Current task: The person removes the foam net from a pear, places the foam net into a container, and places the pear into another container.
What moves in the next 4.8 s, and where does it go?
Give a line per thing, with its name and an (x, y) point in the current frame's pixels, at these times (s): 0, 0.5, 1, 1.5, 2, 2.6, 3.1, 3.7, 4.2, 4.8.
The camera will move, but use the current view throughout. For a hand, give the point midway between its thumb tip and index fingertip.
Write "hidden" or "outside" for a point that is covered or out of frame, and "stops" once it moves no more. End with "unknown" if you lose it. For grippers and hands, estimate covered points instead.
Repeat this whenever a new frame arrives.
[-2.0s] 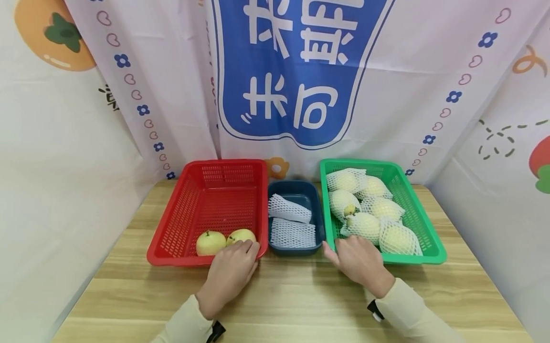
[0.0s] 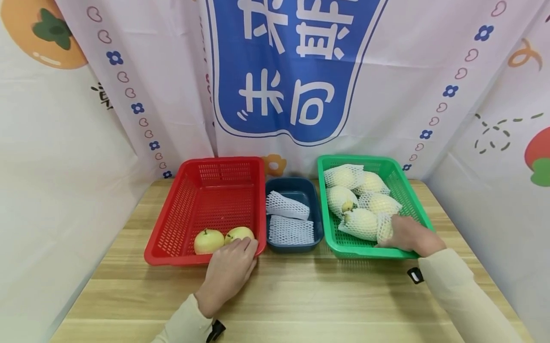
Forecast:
yellow pear: (389, 232) (388, 230) (395, 222) (384, 212) (338, 249) (307, 287) (306, 284) (307, 278) (308, 280) (310, 283)
white foam net: (387, 231) (386, 229) (392, 221) (382, 210) (333, 246) (300, 284) (302, 282) (304, 278) (307, 279) (310, 283)
left hand: (248, 252) (248, 251) (248, 250) (248, 251) (248, 251) (248, 251) (248, 251) (250, 254) (276, 273) (286, 277)
right hand: (375, 238) (379, 239) (386, 227) (372, 210) (326, 246) (300, 287) (298, 282) (301, 279) stops

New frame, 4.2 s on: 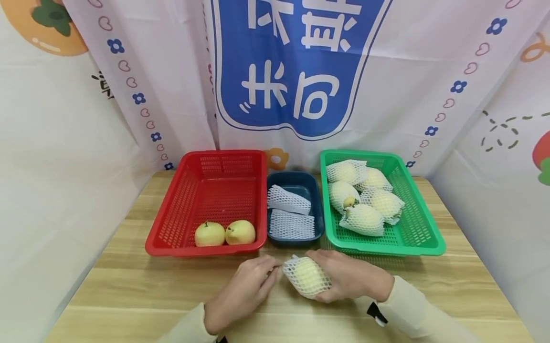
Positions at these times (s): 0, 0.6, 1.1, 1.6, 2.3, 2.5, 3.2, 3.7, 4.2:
yellow pear: (308, 275) (309, 278) (307, 279) (306, 276) (304, 282) (304, 281) (287, 277) stops
white foam net: (307, 275) (309, 278) (314, 279) (316, 279) (315, 283) (317, 283) (319, 279) (302, 227) (290, 209)
left hand: (276, 268) (285, 272) (296, 274) (301, 274) (301, 283) (301, 284) (284, 277) stops
right hand: (303, 274) (303, 276) (299, 278) (301, 279) (300, 278) (307, 277) (324, 266) (309, 222) (296, 206)

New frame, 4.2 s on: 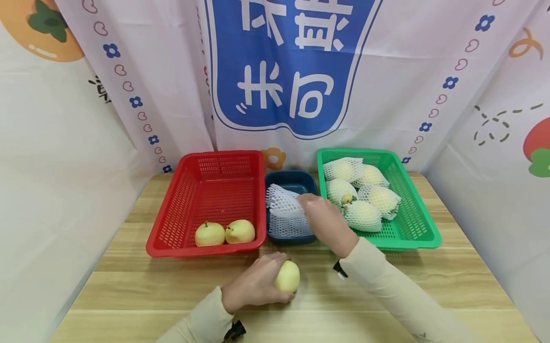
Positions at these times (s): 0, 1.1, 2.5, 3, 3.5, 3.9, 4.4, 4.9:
yellow pear: (287, 276) (287, 277) (282, 281) (230, 227) (190, 208) (194, 223) (199, 223) (201, 222)
white foam net: (289, 207) (291, 218) stops
left hand: (284, 277) (284, 278) (277, 285) (227, 235) (185, 213) (185, 229) stops
right hand: (295, 204) (279, 220) (324, 237) stops

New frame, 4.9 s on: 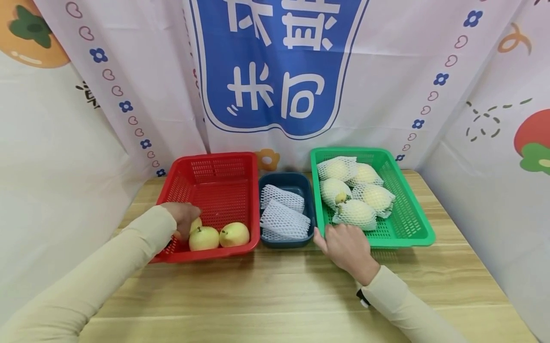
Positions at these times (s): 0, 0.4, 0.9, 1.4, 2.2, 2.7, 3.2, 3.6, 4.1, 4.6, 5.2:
yellow pear: (358, 214) (358, 214) (358, 214) (358, 214) (358, 214) (358, 214) (352, 213) (348, 213) (351, 212) (338, 220) (298, 282)
white foam net: (356, 215) (356, 215) (356, 215) (356, 215) (356, 215) (356, 215) (349, 215) (345, 214) (350, 213) (334, 221) (295, 285)
left hand: (180, 230) (182, 214) (216, 217) (245, 252) (244, 246) stops
right hand: (318, 238) (317, 238) (317, 238) (317, 238) (316, 239) (329, 219) (346, 217) (339, 214) (345, 213) (335, 222) (299, 282)

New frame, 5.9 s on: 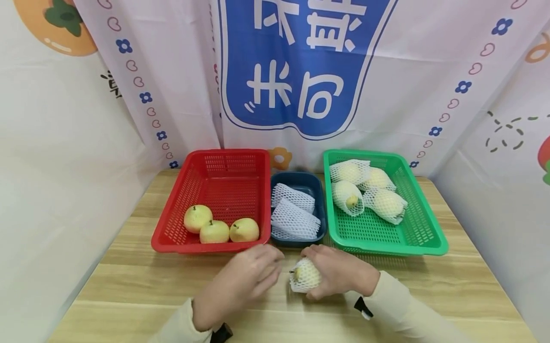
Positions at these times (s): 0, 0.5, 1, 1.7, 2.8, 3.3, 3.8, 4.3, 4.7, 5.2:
yellow pear: (308, 274) (313, 273) (313, 275) (311, 274) (306, 274) (297, 271) (288, 272) stops
white foam net: (305, 276) (312, 275) (314, 277) (314, 274) (308, 276) (305, 275) (316, 270) (313, 234) (306, 186) (296, 169)
left hand: (274, 264) (293, 275) (299, 278) (302, 272) (301, 274) (290, 270) (285, 273) stops
right hand: (298, 275) (302, 275) (302, 276) (298, 276) (300, 279) (305, 277) (323, 271) (319, 232) (313, 191) (303, 172)

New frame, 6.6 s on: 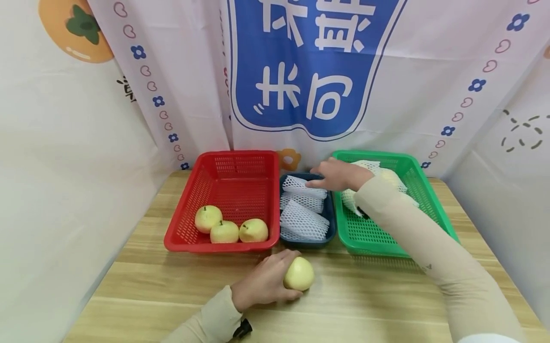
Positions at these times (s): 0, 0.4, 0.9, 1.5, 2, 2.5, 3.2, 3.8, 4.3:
yellow pear: (298, 273) (298, 273) (299, 273) (299, 275) (299, 276) (277, 246) (242, 201) (245, 211) (245, 213)
right hand: (301, 181) (321, 195) (337, 228) (337, 239) stops

